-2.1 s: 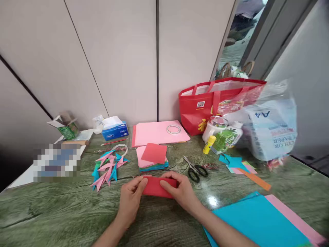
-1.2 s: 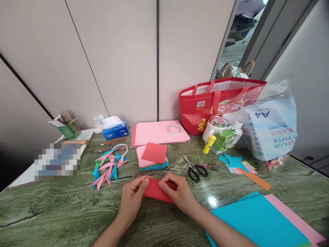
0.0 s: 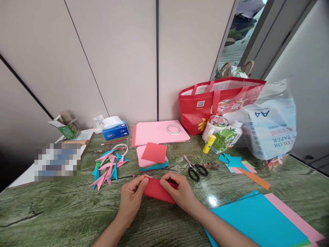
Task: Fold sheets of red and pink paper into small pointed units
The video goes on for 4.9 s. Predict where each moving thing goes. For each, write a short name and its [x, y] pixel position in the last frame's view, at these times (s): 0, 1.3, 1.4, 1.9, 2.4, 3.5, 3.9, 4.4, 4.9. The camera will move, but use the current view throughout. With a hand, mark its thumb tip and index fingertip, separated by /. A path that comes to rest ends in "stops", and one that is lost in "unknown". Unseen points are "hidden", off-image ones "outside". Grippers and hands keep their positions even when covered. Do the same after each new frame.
red square paper sheet: [158, 189] [160, 184] [160, 184] [160, 186] [159, 189] [156, 184] [156, 183] [154, 180] [151, 178]
left hand: [148, 180]/[152, 176] [156, 183]/[155, 181] [156, 183]/[155, 183] [156, 184]/[156, 180] [151, 181]/[153, 185] [151, 181]/[151, 179] [150, 180]/[149, 177] [147, 178]/[145, 174] [146, 176]/[144, 172]
right hand: [162, 181]/[162, 187] [165, 177]/[166, 184] [165, 177]/[166, 184] [164, 179]/[167, 186] [163, 181]/[166, 188] [157, 192]/[158, 184] [158, 189]/[160, 182] [162, 184]/[169, 185] [164, 178]/[161, 171]

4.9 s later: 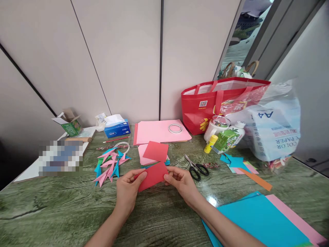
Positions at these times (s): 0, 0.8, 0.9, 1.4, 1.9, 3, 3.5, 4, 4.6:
red square paper sheet: [153, 176] [161, 197] [164, 204] [164, 204] [156, 182] [156, 180] [160, 176] [160, 183] [160, 190]
left hand: [147, 174]/[145, 170] [164, 189]/[159, 204] [167, 195]/[159, 208] [167, 193]/[159, 206] [156, 179]/[157, 189] [155, 177]/[161, 179] [158, 180]/[157, 167] [155, 182]/[159, 176] [158, 180]/[162, 173]
right hand: [165, 176]/[163, 170] [163, 177]/[164, 183] [164, 176]/[167, 186] [168, 173]/[166, 181] [163, 176]/[165, 184] [157, 187]/[157, 171] [164, 178]/[162, 168] [172, 167]/[171, 169] [163, 181]/[165, 165]

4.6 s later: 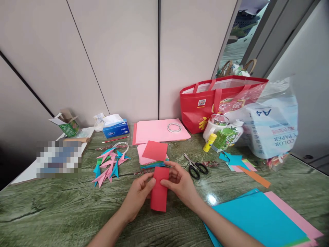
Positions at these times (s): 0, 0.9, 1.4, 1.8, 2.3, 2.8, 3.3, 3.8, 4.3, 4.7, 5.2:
red square paper sheet: [160, 189] [162, 192] [161, 192] [161, 192] [161, 192] [159, 192] [160, 197] [162, 201] [163, 205] [164, 206] [162, 209]
left hand: [157, 179]/[161, 172] [161, 186]/[158, 166] [160, 188]/[162, 174] [162, 189]/[162, 174] [162, 185]/[158, 165] [164, 191]/[167, 188] [167, 195]/[167, 200] [168, 197]/[170, 201] [170, 197]/[171, 208] [170, 200]/[171, 213] [169, 198]/[172, 210]
right hand: [162, 180]/[164, 164] [165, 176]/[165, 169] [164, 177]/[165, 170] [164, 177]/[165, 171] [164, 175]/[165, 171] [163, 177]/[163, 174] [160, 185]/[157, 177] [159, 188]/[160, 185] [159, 194]/[159, 188] [159, 191]/[160, 190] [160, 181]/[154, 175]

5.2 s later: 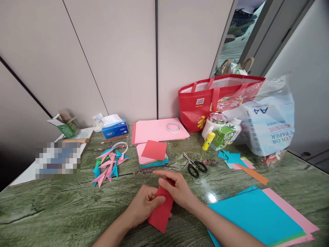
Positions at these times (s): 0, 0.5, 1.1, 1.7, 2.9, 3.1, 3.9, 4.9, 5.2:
red square paper sheet: [161, 208] [161, 205] [163, 196] [159, 181] [158, 181] [161, 188] [167, 175] [159, 171] [160, 169]
left hand: [168, 197]/[171, 208] [167, 194]/[170, 206] [163, 185]/[166, 200] [158, 181]/[164, 184] [156, 177]/[161, 184] [160, 184]/[160, 194] [155, 186]/[161, 172] [161, 185]/[157, 168] [160, 181]/[160, 170]
right hand: [160, 180]/[153, 175] [159, 180]/[157, 177] [161, 175]/[164, 180] [161, 173]/[165, 178] [161, 175]/[162, 176] [160, 178]/[162, 175] [169, 165]/[170, 164] [163, 178]/[163, 158] [163, 177]/[163, 159]

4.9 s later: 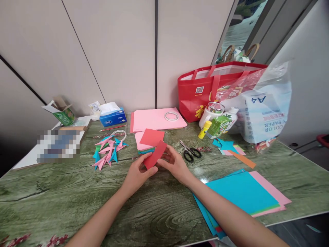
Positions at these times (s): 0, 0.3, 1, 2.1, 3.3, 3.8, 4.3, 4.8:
red square paper sheet: [155, 156] [156, 154] [153, 155] [157, 151] [154, 160] [161, 161] [159, 162] [158, 168]
left hand: [156, 168]/[154, 154] [156, 164]/[156, 155] [152, 163]/[153, 156] [153, 169]/[158, 155] [153, 163]/[140, 145] [156, 169]/[155, 153] [154, 164]/[154, 157] [154, 164]/[152, 161]
right hand: [159, 161]/[159, 144] [159, 161]/[159, 144] [163, 157]/[157, 151] [162, 158]/[159, 149] [156, 168]/[165, 142] [160, 163]/[162, 149] [161, 159]/[160, 155] [154, 170]/[155, 163]

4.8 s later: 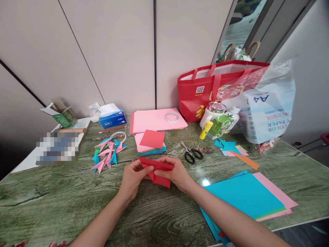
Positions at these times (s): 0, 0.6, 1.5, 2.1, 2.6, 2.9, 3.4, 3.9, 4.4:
left hand: [154, 166]/[153, 164] [154, 167]/[157, 161] [154, 167]/[155, 165] [152, 165]/[155, 165] [159, 173]/[158, 176] [161, 174]/[159, 177] [154, 167]/[155, 170] [152, 164]/[155, 170] [156, 169]/[157, 172]
right hand: [155, 173]/[155, 165] [157, 170]/[159, 164] [156, 169]/[159, 165] [157, 170]/[156, 160] [157, 168]/[157, 161] stops

